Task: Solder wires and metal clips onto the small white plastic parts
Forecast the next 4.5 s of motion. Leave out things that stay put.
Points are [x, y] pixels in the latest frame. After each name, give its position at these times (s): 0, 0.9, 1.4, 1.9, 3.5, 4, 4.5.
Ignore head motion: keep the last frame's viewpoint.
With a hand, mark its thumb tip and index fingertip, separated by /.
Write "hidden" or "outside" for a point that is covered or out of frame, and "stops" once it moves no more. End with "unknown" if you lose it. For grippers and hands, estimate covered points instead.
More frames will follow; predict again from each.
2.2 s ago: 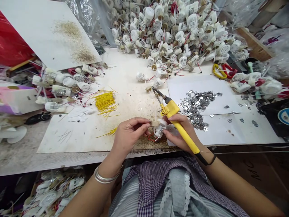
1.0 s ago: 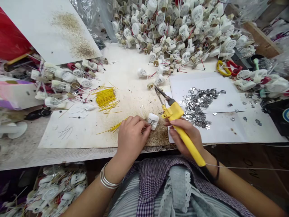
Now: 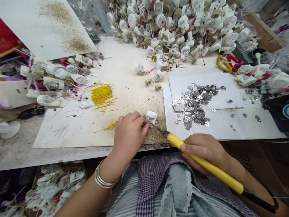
yellow soldering iron: [199, 159] [202, 117] [186, 124] [223, 139] [190, 124] [187, 121] [181, 124]
small white plastic part with wires: [151, 118] [156, 112] [157, 111] [157, 111] [133, 123] hidden hidden
left hand: [146, 124]/[145, 126] [148, 120]/[146, 119] [137, 127]/[138, 126] [167, 124]/[165, 124] [119, 132]/[123, 129] unknown
right hand: [186, 153]/[181, 150] [195, 115]/[191, 110] [177, 123]/[175, 119] [204, 133]/[203, 132] [184, 122]/[179, 117] [185, 120]/[176, 116] [179, 123]/[170, 119]

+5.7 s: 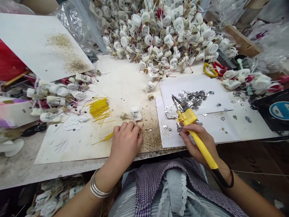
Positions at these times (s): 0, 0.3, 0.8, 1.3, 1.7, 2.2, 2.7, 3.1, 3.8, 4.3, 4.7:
yellow soldering iron: [196, 136] [216, 150] [220, 162] [214, 165] [209, 168] [204, 138] [155, 129] [171, 131] [208, 172] [186, 149] [171, 133]
small white plastic part with wires: [135, 115] [135, 115] [135, 115] [135, 115] [135, 115] [135, 115] [145, 135] [154, 135] stops
left hand: [140, 132]/[139, 132] [151, 132]/[153, 133] [162, 130]/[160, 133] [160, 131]/[158, 135] [161, 132]/[157, 136] [161, 134]/[158, 138] [145, 150]/[150, 147] [149, 137]/[151, 136] [151, 138]/[152, 140] [151, 138]/[152, 140] [135, 133]/[136, 127]
right hand: [184, 135]/[184, 130] [199, 142]/[197, 141] [203, 155]/[205, 149] [201, 160]/[199, 151] [197, 162]/[194, 161] [189, 136]/[189, 125] [148, 129]/[139, 123] [162, 132]/[157, 125] [195, 165]/[192, 159] unknown

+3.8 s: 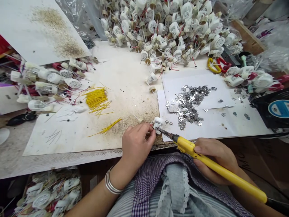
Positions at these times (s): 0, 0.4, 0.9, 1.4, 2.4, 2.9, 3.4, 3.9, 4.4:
yellow soldering iron: [211, 164] [189, 142] [173, 126] [173, 110] [164, 115] [170, 130] [201, 156] [193, 158] [205, 122]
small white plastic part with wires: [158, 125] [159, 125] [159, 125] [156, 116] [152, 117] stops
left hand: [152, 131]/[152, 133] [152, 131]/[152, 133] [136, 125]/[136, 119] [127, 125]/[129, 124] [147, 123]/[147, 123] [147, 123]/[147, 124] [145, 123]/[145, 126] [146, 124]/[146, 126] [145, 121]/[146, 123]

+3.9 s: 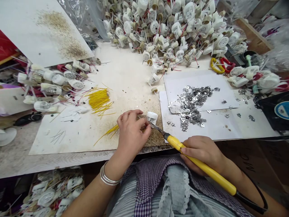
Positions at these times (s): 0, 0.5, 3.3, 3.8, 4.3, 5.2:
yellow soldering iron: [196, 160] [208, 124] [202, 130] [194, 125] [188, 126] [199, 130]
small white plastic part with wires: [154, 79] [154, 79] [154, 79] [154, 79] [154, 79] [137, 79]
left hand: [148, 125]/[148, 127] [147, 122]/[148, 124] [156, 131]/[156, 131] [37, 195]/[37, 207] [77, 169]/[64, 191] [141, 75]/[142, 78]
right hand: [185, 154]/[180, 152] [194, 120]/[197, 116] [187, 128]/[189, 122] [183, 121]/[182, 116] [180, 123]/[176, 119] [187, 125]/[189, 121]

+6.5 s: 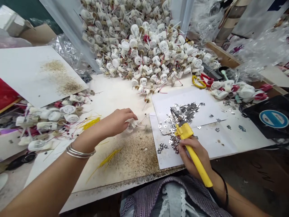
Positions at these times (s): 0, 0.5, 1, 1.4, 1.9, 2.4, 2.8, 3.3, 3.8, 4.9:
yellow soldering iron: [193, 154] [194, 154] [221, 171] [219, 190] [211, 192] [218, 191] [218, 188] [199, 163] [152, 147] [203, 192]
small white plastic part with wires: [131, 125] [132, 128] [134, 132] [134, 132] [134, 132] [134, 132] [134, 132] [139, 139] [144, 150] [148, 150]
left hand: [128, 120]/[137, 119] [150, 124]/[150, 124] [151, 139]/[150, 140] [159, 149]/[157, 152] [160, 150]/[158, 153] [159, 150]/[157, 154] [157, 152]/[156, 149] [157, 165]/[159, 164] [137, 166]/[139, 168] [141, 158]/[141, 163]
right hand: [181, 147]/[181, 144] [181, 149]/[182, 143] [203, 161]/[202, 157] [201, 182]/[202, 176] [194, 184]/[195, 184] [199, 182]/[196, 173] [200, 178]/[198, 171] [181, 159]/[178, 150] [143, 152]/[136, 145] [187, 181]/[185, 173]

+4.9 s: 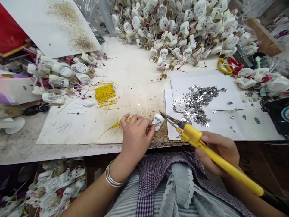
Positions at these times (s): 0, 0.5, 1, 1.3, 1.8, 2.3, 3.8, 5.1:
yellow soldering iron: [214, 156] [171, 121] [183, 113] [175, 119] [175, 132] [204, 141] [204, 126] [231, 158]
small white plastic part with wires: [158, 121] [157, 122] [163, 115] [159, 119] [157, 121] [155, 120] [156, 115] [159, 113]
left hand: [152, 126]/[152, 130] [126, 121]/[125, 116] [130, 123]/[131, 121] [148, 121]/[150, 120] [153, 126]/[155, 126] [152, 127]/[152, 129] [154, 121]/[153, 123] [172, 127]/[169, 128]
right hand: [196, 149]/[200, 139] [160, 123]/[158, 113] [167, 114]/[172, 104] [163, 120]/[163, 110] [164, 130]/[162, 124] [187, 138]/[185, 135] [196, 121]/[195, 117] [212, 151]/[217, 142]

